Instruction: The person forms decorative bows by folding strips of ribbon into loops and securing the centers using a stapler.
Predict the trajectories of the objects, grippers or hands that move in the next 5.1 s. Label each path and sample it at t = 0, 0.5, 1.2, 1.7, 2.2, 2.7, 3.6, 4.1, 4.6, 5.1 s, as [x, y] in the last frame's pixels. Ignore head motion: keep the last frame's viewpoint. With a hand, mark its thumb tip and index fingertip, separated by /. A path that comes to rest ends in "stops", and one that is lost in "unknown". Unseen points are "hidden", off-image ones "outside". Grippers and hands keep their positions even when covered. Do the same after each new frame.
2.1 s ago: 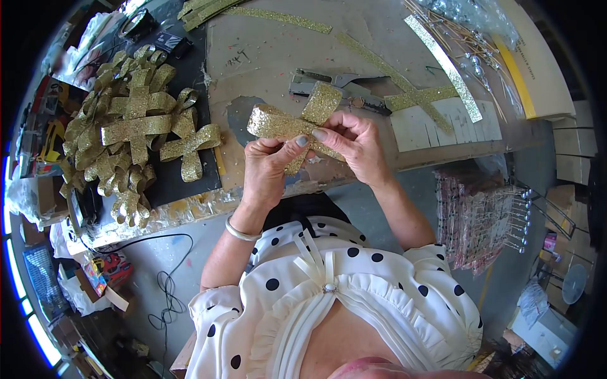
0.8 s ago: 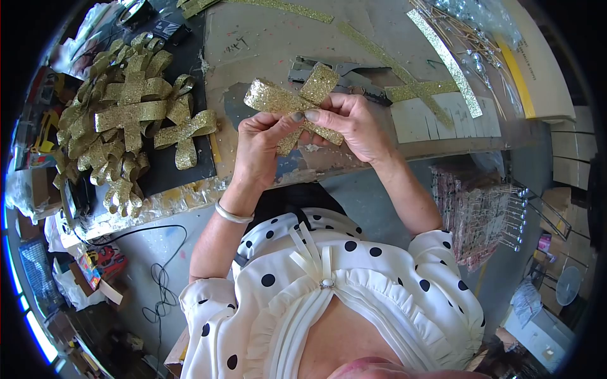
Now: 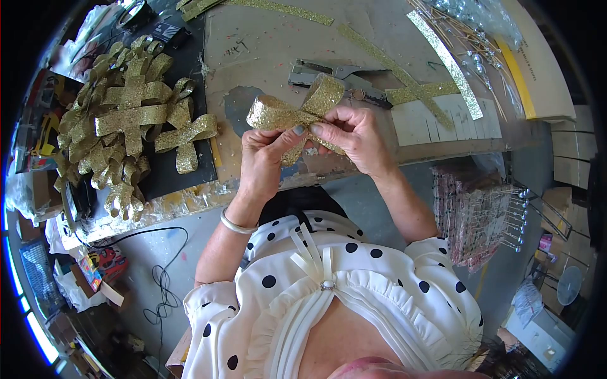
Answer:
gold glitter ribbon bow: [299, 118] [300, 126] [296, 134] [250, 127] [252, 123] [274, 135] [291, 117] [294, 107] [278, 97] [279, 109]
gray metal plier stapler: [341, 81] [341, 81] [341, 81] [333, 76] [350, 128] [342, 144] [345, 132] [336, 127] [339, 124] [332, 137]
left hand: [300, 129]/[307, 127] [303, 139]/[306, 132] [296, 145]/[301, 140] [253, 138]/[256, 134] [254, 135]/[255, 126] [272, 150]/[272, 132] [278, 116]/[277, 122] [280, 103]/[285, 106] [265, 121]/[270, 108] [279, 142]/[293, 134]
right hand: [316, 127]/[312, 129] [318, 136]/[314, 136] [318, 139]/[312, 141] [348, 98]/[353, 66] [381, 151]/[362, 115] [382, 149]/[360, 112] [371, 150]/[364, 118] [358, 140]/[361, 114] [347, 159]/[346, 153] [330, 171]/[341, 170]

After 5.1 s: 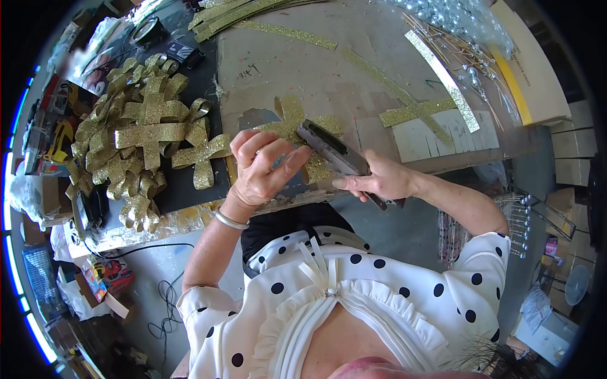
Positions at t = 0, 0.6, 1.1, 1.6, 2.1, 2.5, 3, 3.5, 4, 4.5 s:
gold glitter ribbon bow: [294, 131] [97, 109] [102, 89] [102, 89] hidden hidden hidden hidden hidden hidden
gray metal plier stapler: [340, 156] [326, 115] stops
gold glitter ribbon strip: [286, 32] [286, 32] [273, 28] [276, 21] [341, 76] [344, 100] [362, 79] [360, 99] [363, 135] [360, 157]
left hand: [293, 161]/[307, 153] [102, 106]/[66, 129] [157, 103]/[140, 84] [280, 76]/[278, 63] [299, 37]/[310, 43] [314, 41]/[327, 43] [302, 72]/[312, 63] [305, 109]/[309, 91] [275, 115]/[286, 110] [337, 149]/[337, 146]
right hand: [340, 187]/[349, 186] [333, 139]/[349, 106] [315, 38]/[319, 35] [324, 32]/[325, 32] [390, 112]/[380, 101] [406, 142]/[399, 133] [446, 118]/[440, 108] [438, 95]/[431, 83] [438, 105]/[431, 102] [370, 128]/[377, 132]

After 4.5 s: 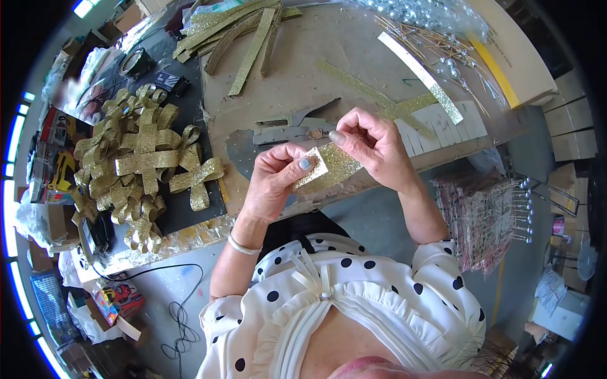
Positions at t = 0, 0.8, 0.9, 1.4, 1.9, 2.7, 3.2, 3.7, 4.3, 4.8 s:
gold glitter ribbon strip: [327, 165] [329, 165] [327, 163] [326, 149] [326, 146] [321, 145] [321, 139] [313, 143] [320, 142] [325, 154]
left hand: [307, 160]/[308, 157] [312, 163]/[315, 158] [310, 161]/[313, 156] [308, 156]/[312, 152] [312, 164]/[314, 162] [318, 181]/[318, 172] [311, 166]/[310, 156] [300, 157]/[302, 147] [301, 149]/[302, 140] [309, 157]/[317, 156]
right hand: [335, 136]/[343, 139] [330, 142]/[341, 142] [331, 138]/[338, 137] [328, 155]/[335, 160] [331, 161]/[338, 165] [325, 119]/[322, 122] [332, 128]/[329, 132] [328, 149]/[324, 153] [332, 147]/[333, 152] [338, 160]/[313, 149]

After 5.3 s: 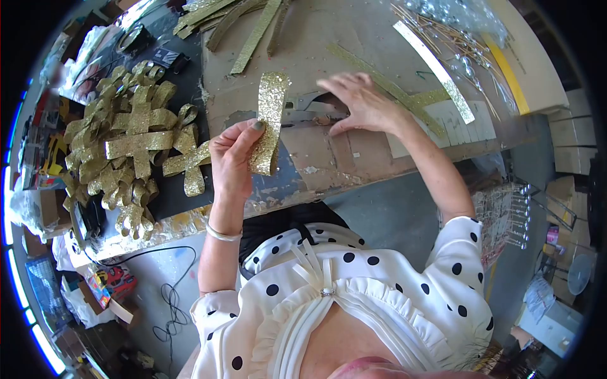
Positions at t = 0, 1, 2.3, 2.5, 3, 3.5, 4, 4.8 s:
gray metal plier stapler: [308, 111] [325, 127] [318, 135] stops
gold glitter ribbon strip: [269, 123] [265, 111] [255, 84] stops
gold glitter ribbon strip: [395, 89] [395, 89] [387, 73] [387, 80] [387, 33] [364, 88] [343, 149] [336, 147]
left hand: [254, 124]/[261, 122] [252, 113]/[257, 110] [284, 97]/[273, 74] [297, 103]/[288, 80] [391, 87]/[390, 75] [307, 113]/[305, 103] [301, 118]/[309, 121] [315, 130]/[318, 128]
right hand: [332, 128]/[323, 81] [360, 149]/[347, 128] [362, 65]/[362, 62] [368, 57]/[364, 57] outside [450, 46]/[441, 48] [334, 110]/[343, 121] [338, 120]/[346, 129]

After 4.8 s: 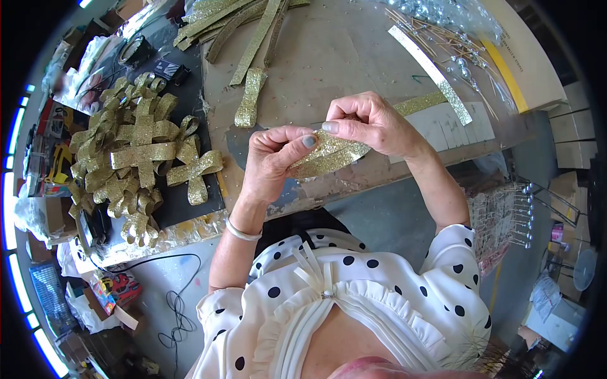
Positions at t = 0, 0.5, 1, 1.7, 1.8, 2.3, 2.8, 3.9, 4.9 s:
gold glitter ribbon strip: [328, 155] [328, 154] [328, 139] [323, 142] [326, 139] [319, 138] [307, 127] [326, 129] [333, 140]
left hand: [309, 140]/[312, 137] [314, 140]/[315, 136] [311, 141]/[314, 137] [304, 148]/[307, 143] [312, 153]/[313, 150] [309, 154]/[309, 146] [293, 151]/[290, 137] [315, 144]/[316, 135] [321, 150]/[320, 140]
right hand: [330, 129]/[338, 137] [330, 128]/[335, 136] [333, 141]/[326, 146] [329, 150]/[327, 151] [332, 151]/[338, 158] [339, 151]/[341, 159] [320, 121]/[325, 128] [339, 128]/[341, 137] [341, 145]/[343, 153]

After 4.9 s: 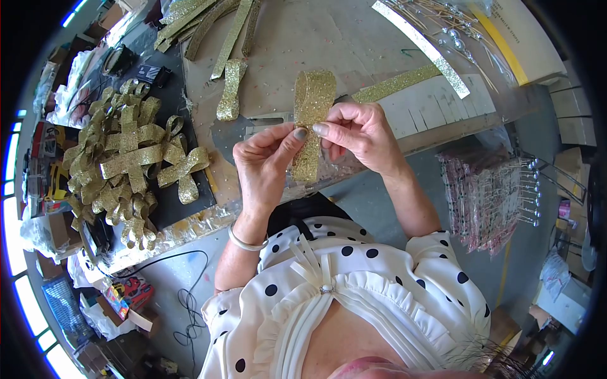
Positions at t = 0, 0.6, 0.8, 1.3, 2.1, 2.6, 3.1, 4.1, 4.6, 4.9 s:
gray metal plier stapler: [280, 126] [280, 126] [280, 126] [280, 126] [319, 140] [324, 151] [323, 152] [313, 52] stops
gold glitter ribbon strip: [311, 123] [317, 138] [315, 136] [272, 128] [253, 129] [266, 133] [277, 142] [247, 99] stops
left hand: [300, 135]/[299, 125] [306, 139]/[309, 139] [304, 137]/[309, 137] [261, 134]/[265, 129] [237, 134]/[248, 139] [248, 143]/[251, 136] [260, 151]/[263, 143] [292, 119]/[287, 100] [320, 150]/[324, 135] [323, 136]/[321, 120]
right hand: [320, 127]/[324, 136] [333, 136]/[309, 123] [332, 134]/[307, 123] [327, 148]/[319, 102] [342, 188]/[316, 160] [352, 174]/[334, 146] [351, 171]/[341, 146] [377, 100]/[373, 91] [379, 91]/[378, 88] [380, 82]/[375, 79]

